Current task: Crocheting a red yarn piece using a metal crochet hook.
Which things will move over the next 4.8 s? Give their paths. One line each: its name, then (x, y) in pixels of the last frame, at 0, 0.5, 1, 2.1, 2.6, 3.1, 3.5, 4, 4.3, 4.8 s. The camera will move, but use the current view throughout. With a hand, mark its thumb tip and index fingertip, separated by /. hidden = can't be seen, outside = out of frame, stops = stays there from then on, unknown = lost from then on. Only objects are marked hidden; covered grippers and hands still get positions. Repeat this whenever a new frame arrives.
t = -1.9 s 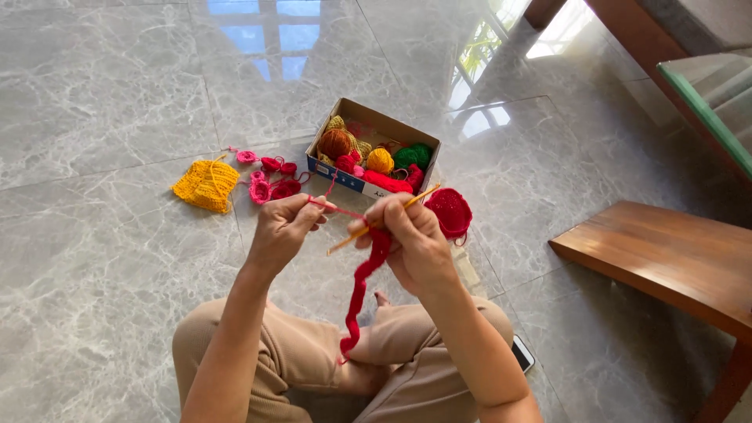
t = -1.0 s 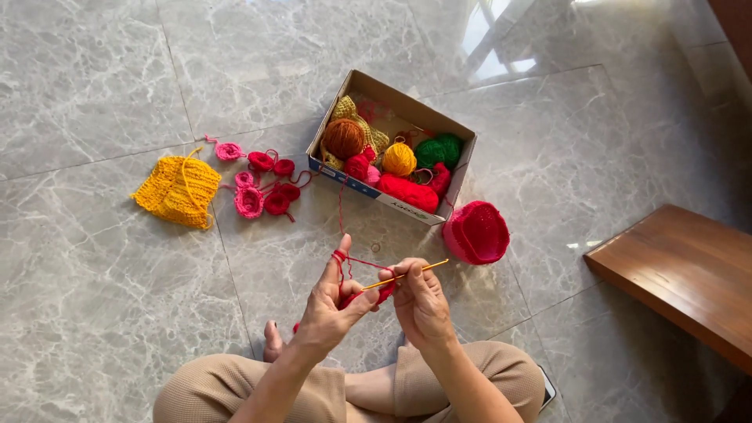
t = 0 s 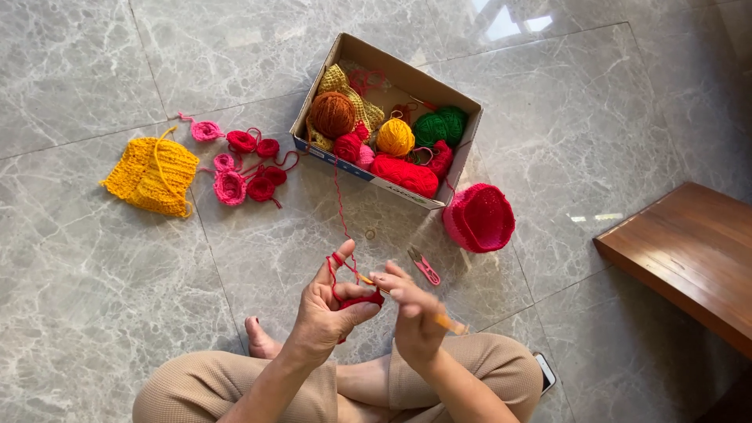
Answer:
gold metal crochet hook: (411, 304) (417, 281) (375, 324) (398, 309) (376, 305) (420, 315) (402, 312) (419, 308) (419, 305) (408, 294)
red crocheted strip: (360, 301) (351, 310) (341, 298) (357, 306) (345, 302) (347, 298) (350, 306) (347, 299) (334, 303) (360, 300)
left hand: (370, 311)/(349, 246) (362, 322)/(346, 245) (357, 301)/(330, 245) (377, 313)/(352, 248) (363, 308)/(330, 240) (356, 304)/(342, 239) (371, 310)/(342, 244) (353, 305)/(350, 248) (336, 309)/(342, 280) (376, 307)/(327, 237)
right hand: (407, 310)/(395, 297) (426, 280)/(408, 282) (351, 318)/(357, 305) (385, 309)/(377, 299) (365, 315)/(363, 298) (408, 313)/(400, 303) (389, 310)/(384, 302) (409, 308)/(399, 300) (415, 304)/(403, 302) (401, 294)/(392, 288)

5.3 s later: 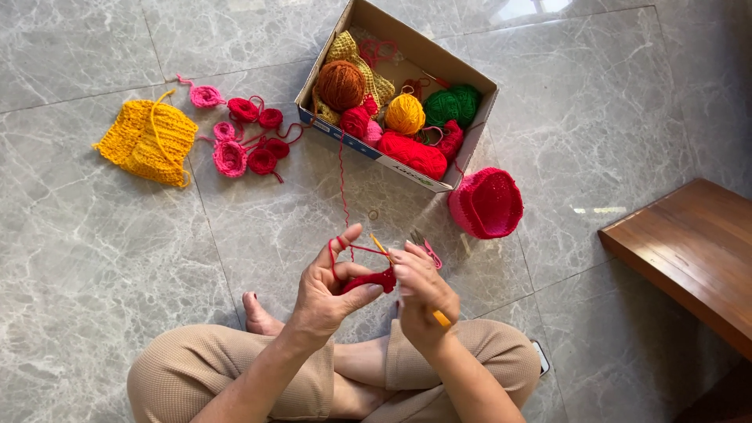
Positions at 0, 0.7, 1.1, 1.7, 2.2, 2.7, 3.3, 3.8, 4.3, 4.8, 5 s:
gold metal crochet hook: (409, 281) (430, 267) (435, 279) (389, 302) (438, 294) (400, 295) (420, 299) (408, 291) (424, 285) (406, 283) (396, 288)
red crocheted strip: (370, 281) (355, 284) (357, 282) (352, 289) (356, 280) (355, 285) (349, 280) (351, 283) (345, 273) (362, 282) (352, 285)
left hand: (376, 293)/(358, 229) (364, 289)/(356, 234) (361, 288)/(358, 239) (372, 296)/(345, 223) (361, 286)/(352, 227) (376, 293)/(359, 230) (359, 289)/(349, 220) (372, 289)/(343, 221) (358, 276)/(343, 221) (380, 291)/(350, 224) (377, 288)/(346, 226)
right hand: (400, 282)/(395, 275) (441, 263)/(420, 265) (432, 281)/(417, 277) (367, 297)/(371, 286) (439, 296)/(421, 287) (385, 291)/(379, 284) (408, 300)/(397, 288) (399, 292)/(391, 287) (421, 285)/(406, 281) (398, 284)/(388, 276) (379, 284)/(375, 274)

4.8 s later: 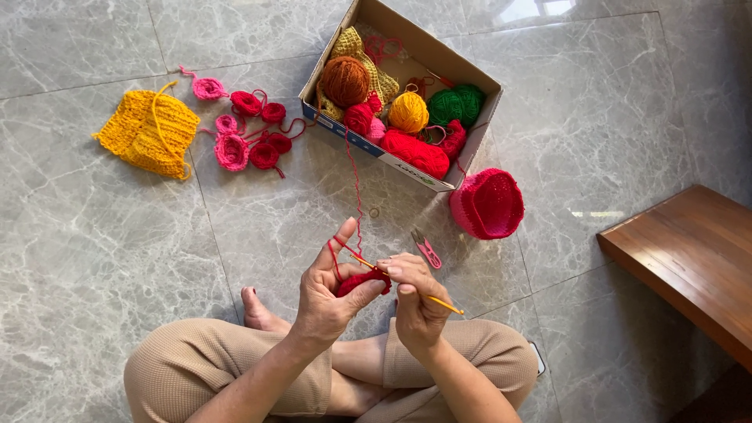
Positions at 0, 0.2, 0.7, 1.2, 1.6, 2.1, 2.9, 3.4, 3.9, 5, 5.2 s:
gold metal crochet hook: (408, 283) (397, 288) (400, 276) (409, 273) (415, 271) (423, 274) (413, 272) (395, 285) (431, 276) (419, 275) (424, 271)
red crocheted strip: (363, 281) (353, 284) (362, 281) (358, 285) (357, 288) (353, 288) (355, 282) (358, 283) (342, 275) (374, 303) (377, 298)
left hand: (380, 291)/(350, 223) (378, 288)/(348, 225) (378, 292)/(345, 217) (371, 294)/(350, 221) (370, 299)/(353, 223) (367, 298)/(352, 221) (369, 292)/(344, 219) (372, 291)/(352, 226) (347, 279)/(350, 239) (365, 294)/(342, 202) (366, 296)/(338, 199)
right hand: (399, 284)/(390, 275) (380, 283)/(376, 273) (402, 279)/(381, 269) (421, 272)/(396, 271) (431, 266)/(407, 269) (435, 272)/(410, 272) (421, 273)/(398, 273) (389, 298)/(373, 274) (441, 275)/(415, 273) (438, 266)/(416, 273) (443, 263)/(420, 269)

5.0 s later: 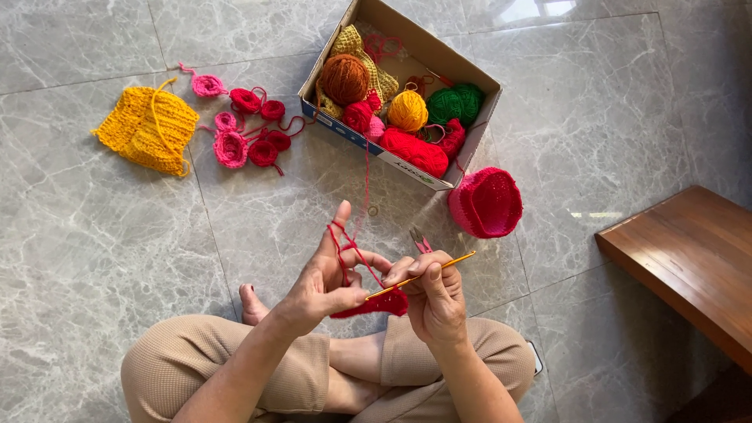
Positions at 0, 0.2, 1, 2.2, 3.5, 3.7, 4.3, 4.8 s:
gold metal crochet hook: (419, 276) (424, 273) (419, 395) outside outside outside outside outside
red crocheted strip: (375, 304) (377, 298) (374, 365) outside outside outside outside outside
left hand: (366, 295)/(343, 204) (366, 297)/(340, 201) (381, 374)/(369, 293) outside/(358, 369) outside/(355, 410) outside/(338, 366) outside/(351, 372) outside/(369, 393)
right hand: (438, 268)/(417, 274) (443, 264)/(421, 270) (408, 384)/(408, 379) outside outside outside outside outside

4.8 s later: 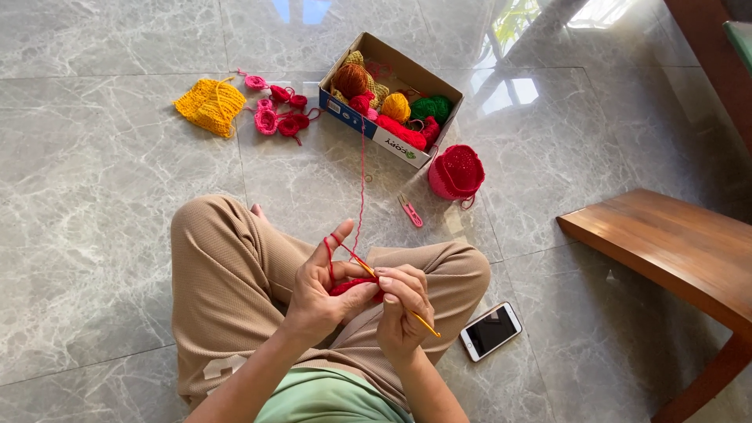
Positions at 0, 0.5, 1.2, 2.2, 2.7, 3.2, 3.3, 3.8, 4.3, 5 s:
gold metal crochet hook: (397, 297) (412, 309) (393, 294) (404, 296) (410, 298) (414, 286) (414, 285) (389, 261) (358, 155) (372, 160)
red crocheted strip: (354, 287) (353, 289) (359, 296) (364, 298) (371, 297) (353, 297) (351, 295) (333, 259) (336, 158) (345, 167)
left hand: (371, 292)/(350, 226) (358, 293)/(344, 218) (379, 303)/(361, 234) (382, 304)/(370, 239) (379, 307)/(378, 249) (353, 303)/(367, 266) (350, 302)/(366, 266) (334, 267)/(350, 236) (347, 170)/(345, 145) (348, 176)/(353, 159)
right hand: (385, 291)/(382, 284) (409, 312)/(399, 298) (390, 305)/(385, 288) (407, 298)/(392, 288) (418, 299)/(404, 292) (428, 285)/(411, 281) (427, 284)/(410, 281) (379, 255)/(375, 252) (347, 156)/(347, 146) (365, 160)/(358, 153)

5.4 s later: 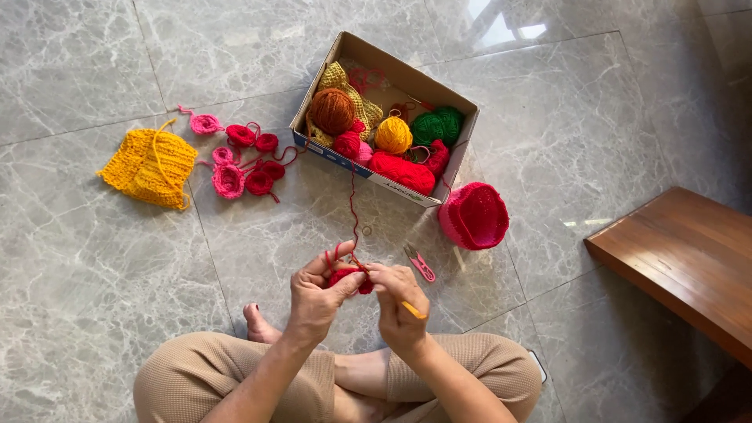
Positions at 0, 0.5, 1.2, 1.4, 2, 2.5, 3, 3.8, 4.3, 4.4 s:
gold metal crochet hook: (387, 286) (386, 285) (400, 297) (402, 298) (395, 300) (416, 297) (380, 298) (400, 286) (401, 301) (396, 292)
red crocheted strip: (350, 278) (351, 285) (348, 289) (349, 292) (349, 295) (339, 293) (344, 293) (362, 296) stops
left hand: (359, 279)/(352, 245) (358, 285)/(350, 249) (360, 295)/(337, 233) (362, 294)/(344, 237) (362, 298)/(342, 238) (348, 292)/(349, 243) (366, 297)/(344, 240) (377, 300)/(354, 236) (371, 297)/(365, 251) (366, 296)/(363, 250)
right hand: (375, 284)/(370, 276) (383, 288)/(367, 274) (388, 293)/(382, 288) (393, 296)/(384, 291) (394, 304)/(376, 287) (413, 297)/(403, 295) (365, 300)/(364, 288) (395, 288)/(384, 279) (390, 296)/(382, 291) (395, 292)/(382, 288)

